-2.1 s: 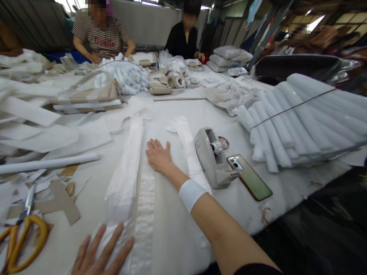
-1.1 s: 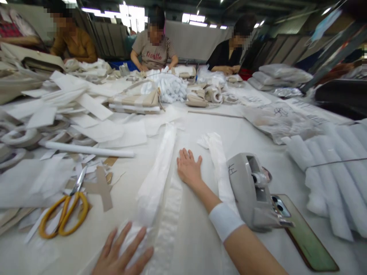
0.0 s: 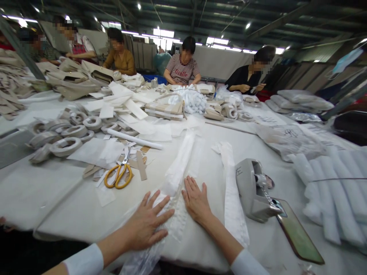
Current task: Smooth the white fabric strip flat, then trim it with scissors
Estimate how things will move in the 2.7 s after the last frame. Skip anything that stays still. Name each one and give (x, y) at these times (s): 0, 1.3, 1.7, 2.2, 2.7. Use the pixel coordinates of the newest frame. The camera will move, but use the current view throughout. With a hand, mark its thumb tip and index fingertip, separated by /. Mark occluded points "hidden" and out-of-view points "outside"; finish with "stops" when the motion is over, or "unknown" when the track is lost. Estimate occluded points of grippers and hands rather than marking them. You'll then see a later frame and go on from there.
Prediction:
left hand: (165, 233)/(174, 211) (165, 232)/(175, 208) (170, 228)/(162, 189) (155, 223)/(153, 205) (155, 225)/(158, 213)
right hand: (185, 190)/(184, 179) (167, 179)/(162, 171) stops

